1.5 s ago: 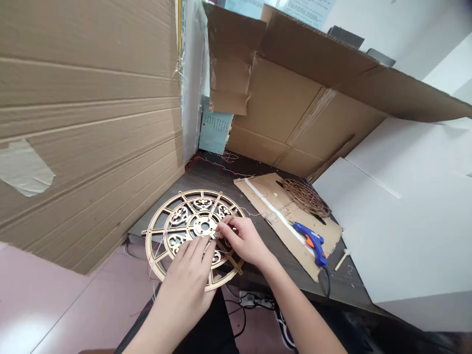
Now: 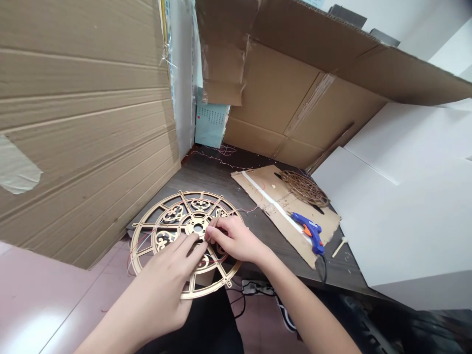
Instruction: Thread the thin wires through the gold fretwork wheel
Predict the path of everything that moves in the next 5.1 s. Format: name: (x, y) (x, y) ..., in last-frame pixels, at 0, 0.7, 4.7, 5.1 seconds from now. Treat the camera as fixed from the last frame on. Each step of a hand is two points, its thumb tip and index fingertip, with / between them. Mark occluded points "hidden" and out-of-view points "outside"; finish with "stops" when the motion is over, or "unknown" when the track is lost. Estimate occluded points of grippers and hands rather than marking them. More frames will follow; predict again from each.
gold fretwork wheel: (194, 236) (195, 238) (210, 232) (210, 232)
thin wooden stick tool: (213, 224) (210, 230) (225, 227) (228, 227)
right hand: (206, 230)/(208, 242) (203, 239)/(206, 247) (215, 230)/(217, 243) (216, 232)/(218, 245)

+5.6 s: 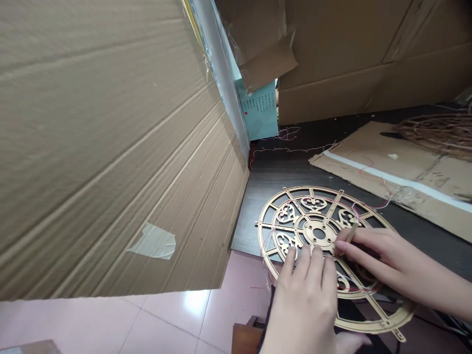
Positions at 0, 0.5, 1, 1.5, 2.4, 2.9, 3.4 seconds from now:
left hand: (373, 336)/(332, 256) (355, 311)/(341, 259) (357, 312)/(346, 264) (357, 315)/(345, 268) (355, 310)/(343, 258) (353, 305)/(343, 252) (357, 309)/(344, 257)
right hand: (335, 245)/(337, 258) (337, 245)/(340, 259) (339, 246)/(346, 262) (339, 246)/(347, 263) (341, 242)/(340, 255) (340, 236)/(343, 252) (339, 242)/(339, 255)

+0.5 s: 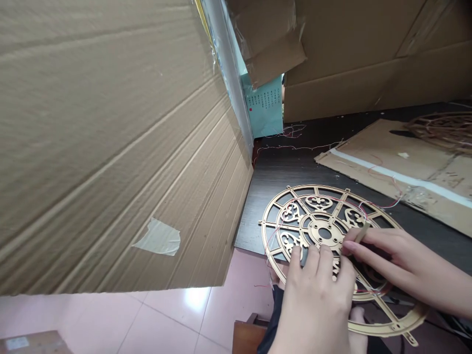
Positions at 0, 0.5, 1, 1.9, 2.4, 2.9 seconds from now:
left hand: (363, 312)/(350, 259) (365, 314)/(355, 265) (365, 317)/(354, 268) (363, 312)/(351, 258) (361, 306)/(351, 252) (366, 310)/(353, 258)

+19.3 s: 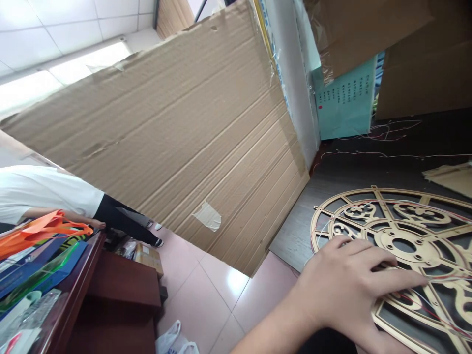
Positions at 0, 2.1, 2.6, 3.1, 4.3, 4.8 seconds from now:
thin wooden stick tool: hidden hidden hidden outside outside (462, 259)

